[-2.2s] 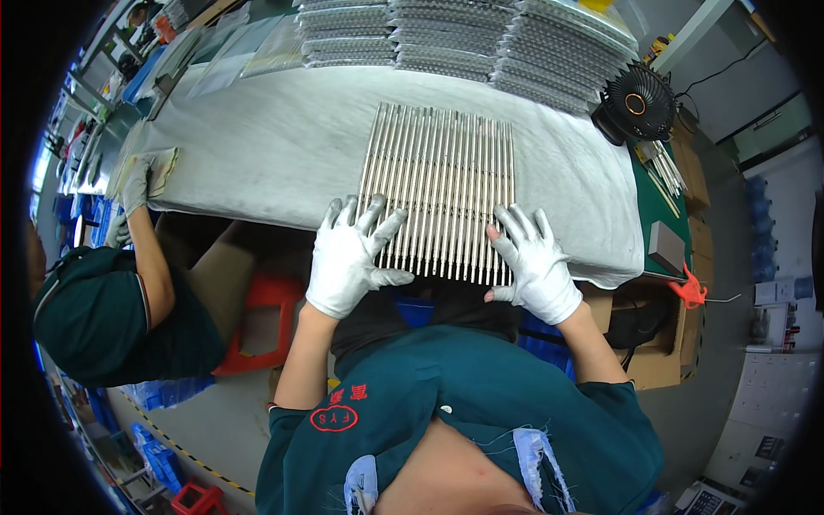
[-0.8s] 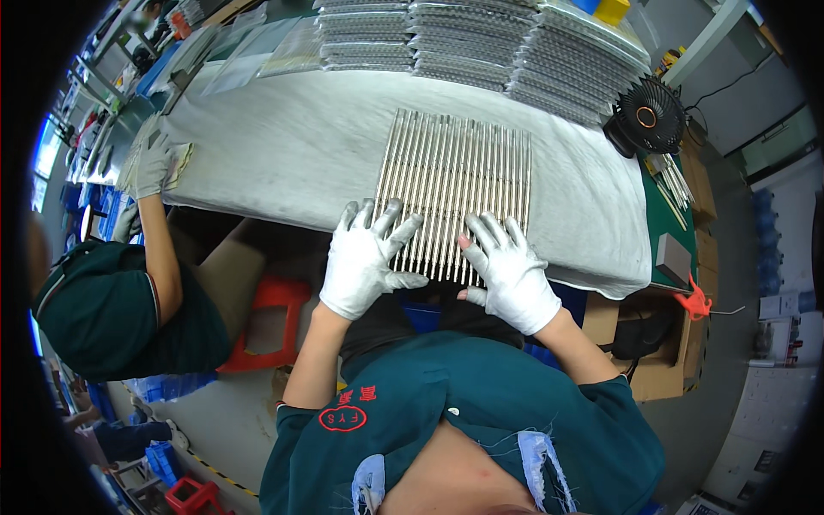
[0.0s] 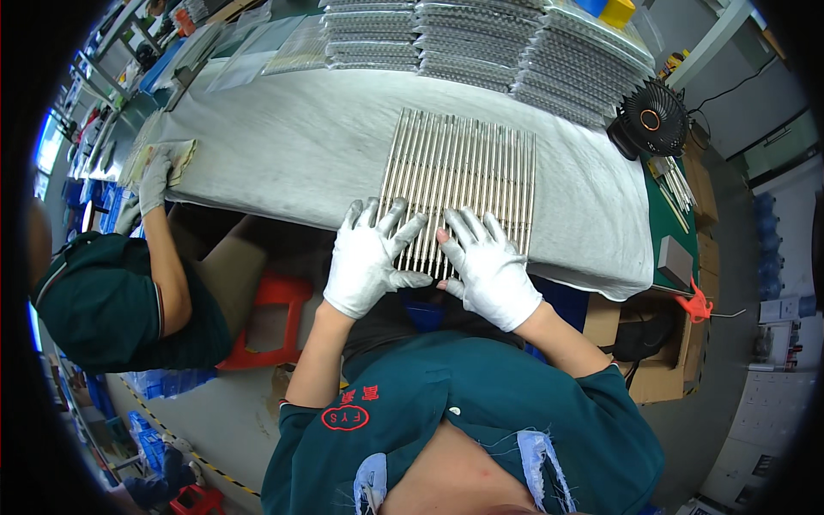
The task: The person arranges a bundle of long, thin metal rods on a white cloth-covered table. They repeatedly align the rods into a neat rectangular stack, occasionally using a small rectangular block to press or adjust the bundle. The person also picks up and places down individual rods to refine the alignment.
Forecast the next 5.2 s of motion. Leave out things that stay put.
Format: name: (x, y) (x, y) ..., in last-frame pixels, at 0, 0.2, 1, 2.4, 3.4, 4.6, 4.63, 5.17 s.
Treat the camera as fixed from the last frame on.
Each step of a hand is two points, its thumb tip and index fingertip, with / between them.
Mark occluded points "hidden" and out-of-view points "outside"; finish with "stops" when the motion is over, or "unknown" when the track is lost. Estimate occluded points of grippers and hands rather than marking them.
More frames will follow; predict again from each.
gray-brown rectangular sanding block: (676, 261) (676, 261) (676, 261) (687, 226) (591, 219) (595, 220) (595, 220) (625, 173)
single thin metal rod: hidden hidden hidden (235, 144) (245, 138) (258, 148) (259, 147) (321, 172)
left hand: (430, 276)/(423, 212) (429, 277)/(423, 212) (429, 277)/(422, 211) (429, 278)/(421, 212) (228, 182)/(212, 170) (234, 192)/(235, 213) (235, 191)/(240, 213) (294, 220)/(317, 238)
right hand: (442, 286)/(443, 232) (442, 287)/(444, 233) (480, 278)/(494, 210) (684, 259)/(707, 212) (609, 253)/(625, 205) (608, 237)/(625, 208) (608, 237)/(625, 209) (639, 194)/(661, 172)

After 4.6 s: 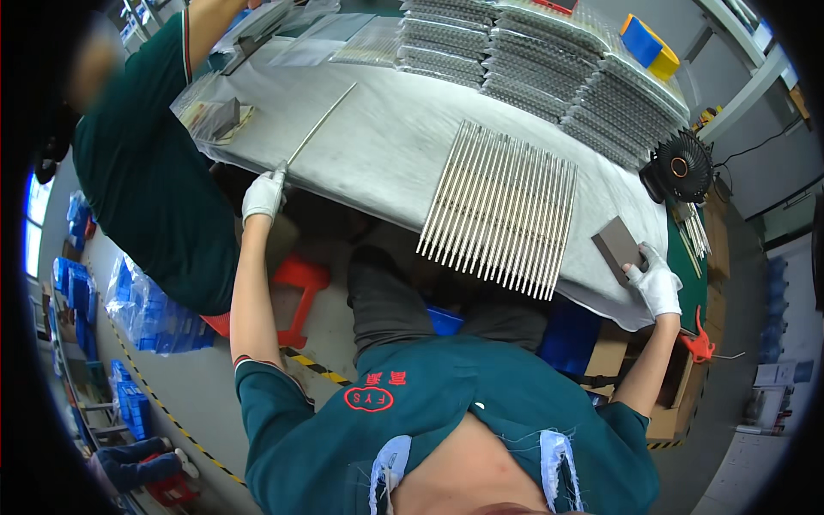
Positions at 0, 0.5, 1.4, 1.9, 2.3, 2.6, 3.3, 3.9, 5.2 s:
gray-brown rectangular sanding block: (619, 250) (651, 210) (637, 203) (627, 205) (655, 222) (669, 261) stops
single thin metal rod: (317, 127) (383, 161) (435, 181) stops
left hand: (284, 164)/(283, 187) (346, 200)/(364, 223) (413, 234)/(417, 249) (410, 237)/(414, 252) (410, 236)/(413, 251) (412, 237)/(412, 250) (372, 236)/(385, 253) (386, 296)/(363, 282) (414, 231)/(419, 241)
right hand: (627, 269)/(645, 246) (661, 232)/(682, 215) (642, 226)/(677, 211) (632, 224)/(666, 208) (662, 237)/(678, 226) (681, 265)/(697, 261) (542, 253)/(557, 220) (485, 299)/(496, 242) unknown

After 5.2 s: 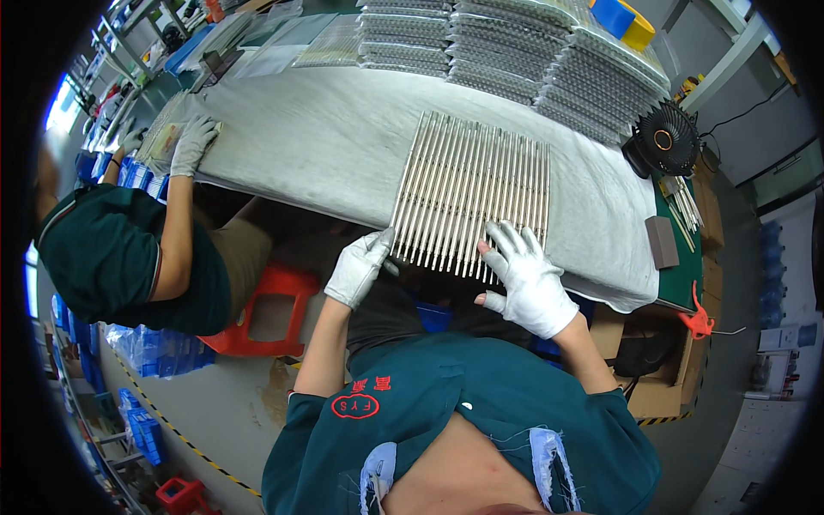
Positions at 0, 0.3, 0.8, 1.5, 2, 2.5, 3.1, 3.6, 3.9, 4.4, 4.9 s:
left hand: (390, 232)/(397, 241) (375, 225)/(385, 234) (408, 192)/(403, 171) (375, 192)/(379, 177) (361, 287)/(340, 272) (361, 287)/(356, 277) (373, 282)/(370, 277) (377, 291)/(381, 287) (374, 292)/(382, 290) (348, 262)/(356, 264) (431, 325)/(421, 317)

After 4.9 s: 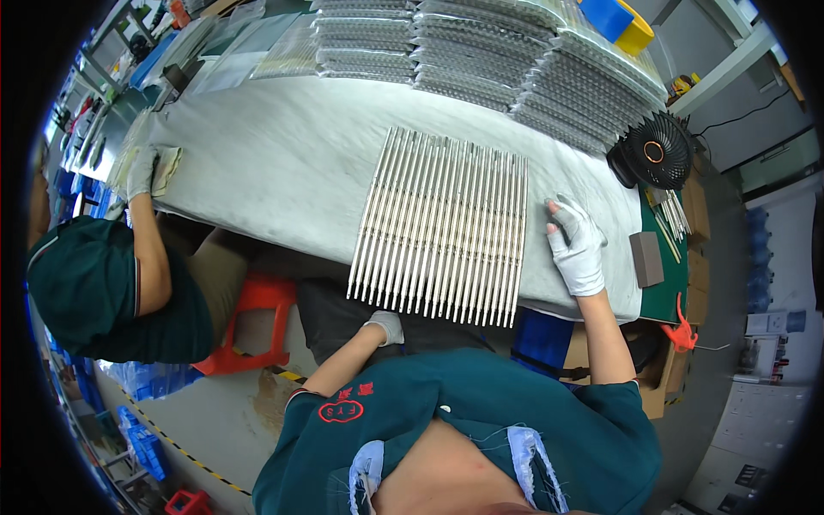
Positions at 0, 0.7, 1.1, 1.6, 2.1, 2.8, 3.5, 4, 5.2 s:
gray-brown rectangular sanding block: (646, 259) (646, 259) (646, 259) (643, 250) (560, 233) (527, 252) (532, 245) (643, 241) (647, 258)
left hand: (410, 335)/(400, 326) (412, 336)/(401, 334) (484, 350)/(483, 333) (512, 310)/(521, 286) (516, 317)/(524, 292) (513, 328)/(518, 308) (514, 331)/(519, 309) (515, 327)/(522, 306) (416, 351)/(413, 335)
right hand: (552, 224)/(552, 205) (534, 239)/(529, 229) (545, 232)/(550, 204) (634, 266)/(659, 245) (557, 257)/(572, 217) (546, 283)/(531, 256) (551, 276)/(538, 249) (638, 269)/(655, 241) (528, 257)/(525, 231)

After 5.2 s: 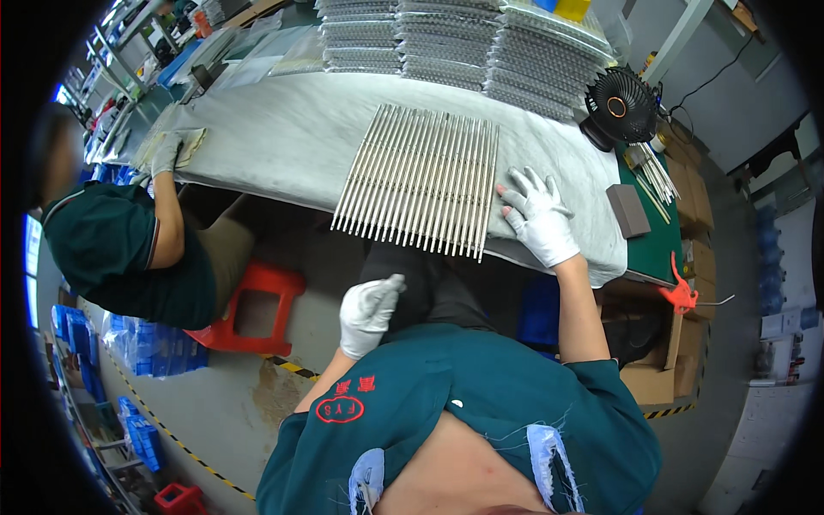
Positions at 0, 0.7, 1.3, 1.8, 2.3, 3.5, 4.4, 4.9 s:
left hand: (395, 293)/(393, 276) (150, 371)/(152, 376) (159, 385)/(154, 376) (340, 328)/(343, 334) (372, 338)/(368, 344) (375, 343)/(371, 348) (379, 336)/(375, 339) (377, 354)/(374, 357)
right hand: (505, 210)/(502, 188) (512, 161)/(512, 131) (477, 132)/(481, 117) (474, 133)/(474, 119) (482, 132)/(484, 120) (493, 130)/(497, 112) (504, 118)/(511, 90) (510, 112)/(512, 85)

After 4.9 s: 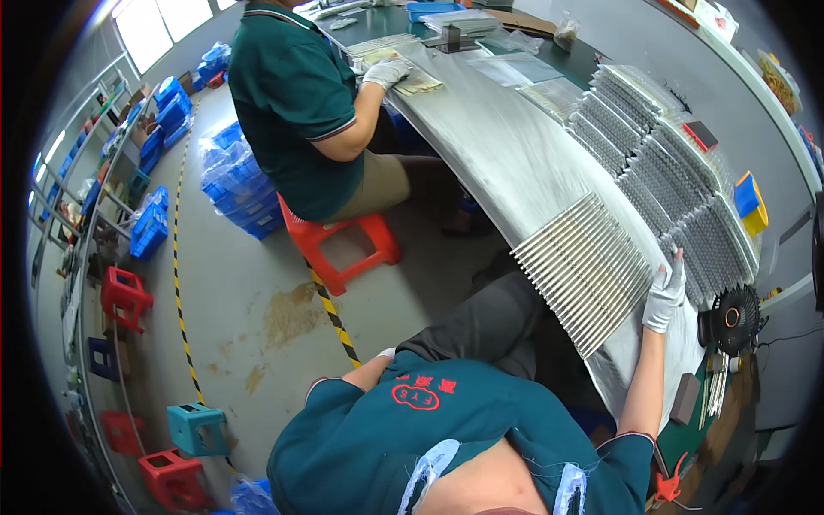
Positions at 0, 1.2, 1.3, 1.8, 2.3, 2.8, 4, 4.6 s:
left hand: (413, 360)/(407, 360) (413, 360)/(413, 361) (423, 347)/(425, 350) (419, 243)/(508, 255) (498, 274)/(551, 232) (567, 328)/(591, 238) (543, 296)/(589, 245) (421, 192)/(509, 179)
right hand: (666, 269)/(682, 251) (681, 396)/(696, 363) (648, 422)/(648, 381) (467, 338)/(467, 332) (471, 331)/(474, 336) (482, 326)/(490, 330) (502, 317)/(508, 315) (576, 356)/(624, 259)

